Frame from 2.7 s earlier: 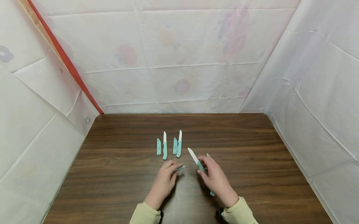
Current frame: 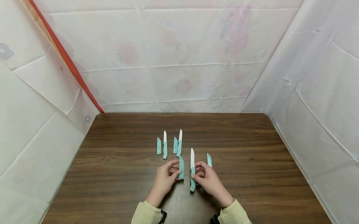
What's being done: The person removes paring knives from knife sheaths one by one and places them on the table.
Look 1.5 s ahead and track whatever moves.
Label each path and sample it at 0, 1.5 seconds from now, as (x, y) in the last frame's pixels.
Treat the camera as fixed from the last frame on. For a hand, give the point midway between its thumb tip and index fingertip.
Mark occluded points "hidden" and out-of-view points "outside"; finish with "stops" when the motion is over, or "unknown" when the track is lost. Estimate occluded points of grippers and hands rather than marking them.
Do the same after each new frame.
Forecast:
paring knife with mint handle and white blade: (192, 169) (196, 158)
mint green knife sheath: (181, 168) (186, 154)
left hand: (176, 167) (180, 154)
right hand: (187, 172) (192, 160)

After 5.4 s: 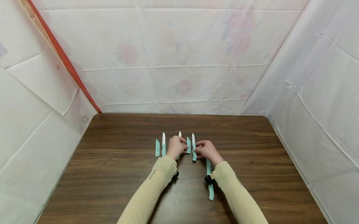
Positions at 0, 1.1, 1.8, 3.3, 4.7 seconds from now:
left hand: (184, 145) (183, 146) (184, 146) (184, 149) (190, 158)
right hand: (190, 148) (190, 149) (190, 149) (191, 151) (192, 168)

